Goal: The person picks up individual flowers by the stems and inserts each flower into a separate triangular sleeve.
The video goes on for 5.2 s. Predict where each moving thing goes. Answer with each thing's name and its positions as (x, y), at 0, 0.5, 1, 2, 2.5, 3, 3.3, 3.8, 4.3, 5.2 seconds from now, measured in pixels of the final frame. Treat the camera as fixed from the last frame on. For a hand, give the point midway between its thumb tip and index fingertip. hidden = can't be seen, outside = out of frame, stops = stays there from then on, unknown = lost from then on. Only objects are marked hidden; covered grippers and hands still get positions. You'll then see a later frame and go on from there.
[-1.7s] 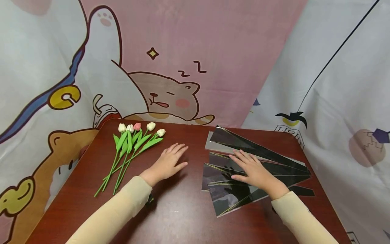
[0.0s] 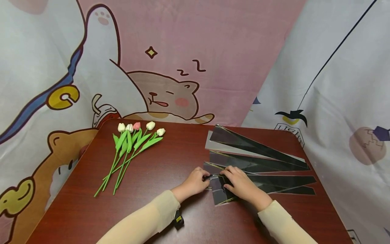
left hand: (211, 179) (217, 179) (216, 181) (214, 171) (212, 171) (213, 170) (214, 170) (210, 172) (213, 172) (210, 172)
right hand: (224, 181) (223, 177) (225, 174) (217, 173) stops

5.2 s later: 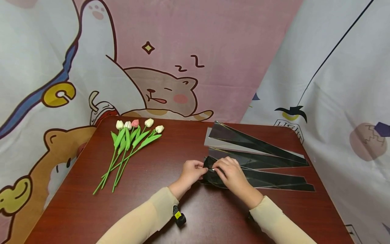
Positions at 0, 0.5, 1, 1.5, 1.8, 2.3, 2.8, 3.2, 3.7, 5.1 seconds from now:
white tulip: (115, 149) (115, 149) (115, 149) (115, 149) (115, 150) (110, 136) (112, 128) (121, 131) (145, 133) (173, 140)
black triangular flower sleeve: (251, 178) (251, 179) (255, 179) (260, 178) (260, 178) (260, 178) (258, 178) (257, 178) (251, 176) (243, 175)
left hand: (209, 169) (208, 168) (173, 157) (114, 159) (112, 167) (110, 150) (129, 140) (141, 142) (162, 143) (190, 152)
right hand: (215, 169) (216, 167) (223, 165) (227, 165) (227, 166) (227, 166) (225, 164) (223, 164) (217, 162) (207, 160)

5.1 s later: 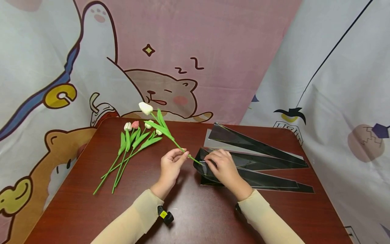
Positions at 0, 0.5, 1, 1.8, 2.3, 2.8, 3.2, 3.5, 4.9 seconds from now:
white tulip: (173, 140) (175, 148) (177, 149) (180, 150) (180, 151) (178, 149) (182, 152) (189, 155) (191, 159)
black triangular flower sleeve: (243, 176) (243, 176) (244, 176) (243, 174) (240, 172) (239, 174) (239, 172) (239, 173) (236, 167)
left hand: (189, 153) (192, 155) (193, 155) (191, 155) (192, 155) (190, 154) (192, 155) (196, 158) (198, 159)

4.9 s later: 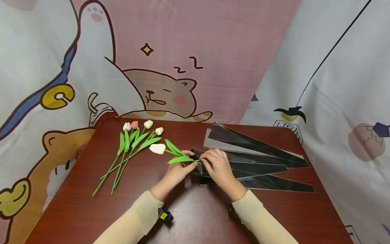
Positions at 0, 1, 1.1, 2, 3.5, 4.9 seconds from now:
white tulip: (191, 159) (193, 158) (193, 158) (195, 158) (208, 162) (215, 165)
left hand: (197, 160) (174, 148) (173, 147) (177, 149) (177, 153) (188, 156)

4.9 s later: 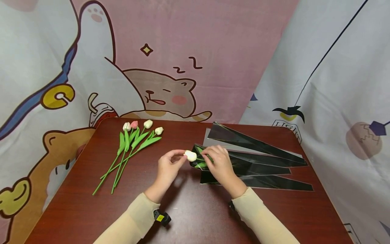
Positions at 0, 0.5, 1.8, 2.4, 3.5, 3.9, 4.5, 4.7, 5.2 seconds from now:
white tulip: (215, 164) (215, 163) (219, 162) (218, 160) (195, 148) (187, 137) (181, 132) (180, 138) (177, 147)
black triangular flower sleeve: (237, 166) (237, 165) (235, 161) (234, 160) (201, 149) (192, 138) (186, 148) (185, 155) (180, 166)
left hand: (188, 155) (188, 155) (190, 160) (193, 165) (177, 142) (190, 150) (178, 142) (177, 147) (174, 154)
right hand: (203, 155) (201, 157) (200, 155) (201, 154) (214, 149) (206, 141) (196, 144) (194, 150) (189, 157)

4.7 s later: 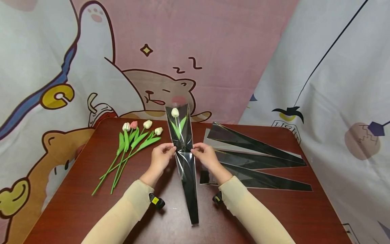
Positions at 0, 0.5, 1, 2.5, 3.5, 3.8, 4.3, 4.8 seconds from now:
white tulip: (180, 138) (176, 147) (173, 145) (170, 144) stops
black triangular flower sleeve: (185, 155) (180, 166) (177, 164) (170, 161) stops
left hand: (177, 147) (174, 155) (169, 153) (179, 158) (203, 171) (204, 169) (206, 163) (204, 164)
right hand: (194, 150) (189, 157) (186, 157) (215, 167) (214, 174) (215, 172) (212, 172) (210, 168)

